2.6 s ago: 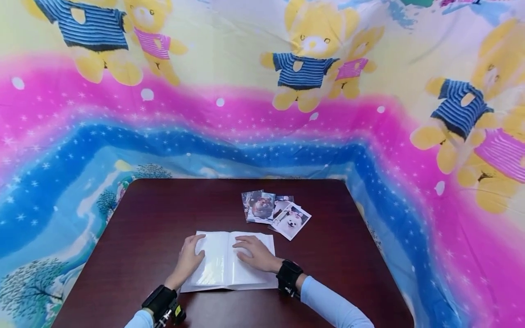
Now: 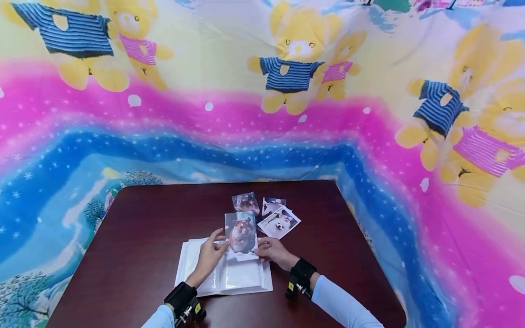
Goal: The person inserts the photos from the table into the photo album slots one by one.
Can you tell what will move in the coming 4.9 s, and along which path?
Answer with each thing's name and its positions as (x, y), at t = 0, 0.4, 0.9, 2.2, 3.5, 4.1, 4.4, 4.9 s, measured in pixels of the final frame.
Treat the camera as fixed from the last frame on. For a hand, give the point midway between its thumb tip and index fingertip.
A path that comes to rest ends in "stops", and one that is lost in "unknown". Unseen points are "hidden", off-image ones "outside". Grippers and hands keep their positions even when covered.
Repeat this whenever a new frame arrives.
gray photo of orange furry animal: (241, 236) (240, 242) (247, 219) (241, 217) (241, 217) (239, 239) (238, 244) (237, 257)
left hand: (226, 236) (225, 241) (230, 251) (237, 259) (237, 257) (239, 259) (245, 278) (244, 279)
right hand: (256, 250) (252, 250) (257, 215) (253, 213) (248, 206) (244, 219) (241, 224) (240, 236)

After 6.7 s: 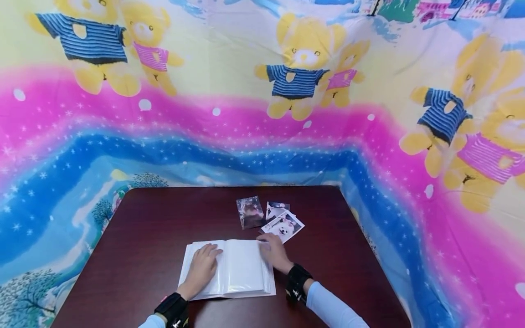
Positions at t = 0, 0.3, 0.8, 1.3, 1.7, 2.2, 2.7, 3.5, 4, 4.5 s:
white-bordered white puppy photo: (283, 227) (281, 227) (281, 227) (282, 226) (283, 223) (261, 248) (249, 240) (252, 216) (245, 215) (247, 216)
left hand: (218, 256) (240, 264) (246, 269) (246, 272) (243, 262) (246, 250) (236, 246) (236, 253) (243, 259) (243, 259)
right hand: (260, 242) (288, 227) (296, 226) (299, 221) (300, 213) (269, 225) (262, 233) (259, 220) (252, 220) (254, 222)

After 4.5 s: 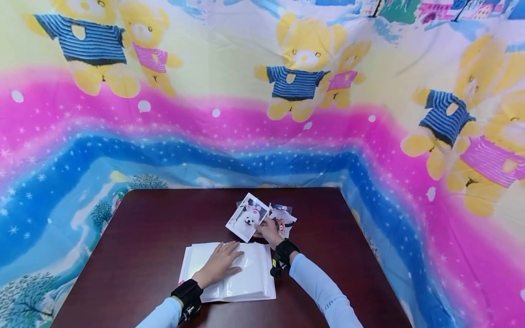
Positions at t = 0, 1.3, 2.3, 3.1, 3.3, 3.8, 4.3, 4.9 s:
left hand: (242, 261) (242, 260) (241, 258) (242, 253) (243, 247) (237, 242) (235, 240) (234, 240)

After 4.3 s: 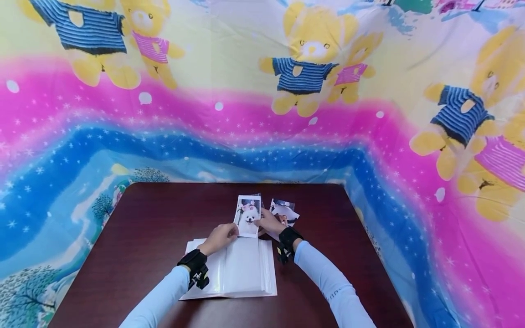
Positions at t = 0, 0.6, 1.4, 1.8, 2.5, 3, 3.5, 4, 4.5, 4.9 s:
white-bordered white puppy photo: (248, 217) (248, 219) (246, 219) (245, 221) (245, 217) (246, 222) (245, 223) (244, 237) (243, 249) (244, 259)
left hand: (237, 237) (236, 237) (238, 236) (235, 242) (236, 238) (243, 243) (252, 285) stops
right hand: (254, 216) (254, 218) (253, 215) (251, 215) (252, 213) (255, 216) (251, 207) (248, 217) (246, 231) (248, 238)

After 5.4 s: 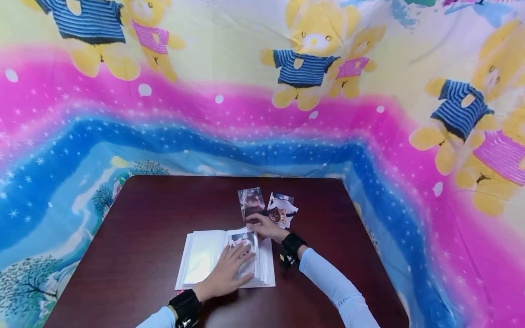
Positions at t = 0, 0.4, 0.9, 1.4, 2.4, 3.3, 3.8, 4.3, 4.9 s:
dark glossy animal photo: (252, 203) (252, 203) (252, 203) (252, 203) (251, 188) (248, 222) (254, 218) (257, 205) (250, 199)
left hand: (253, 264) (216, 230) (194, 248) (238, 254) (240, 249) (230, 233) (236, 243) (242, 251) (246, 249)
right hand: (247, 224) (223, 244) (244, 254) (267, 215) (262, 208) (257, 238) (263, 217) (265, 206) (257, 201)

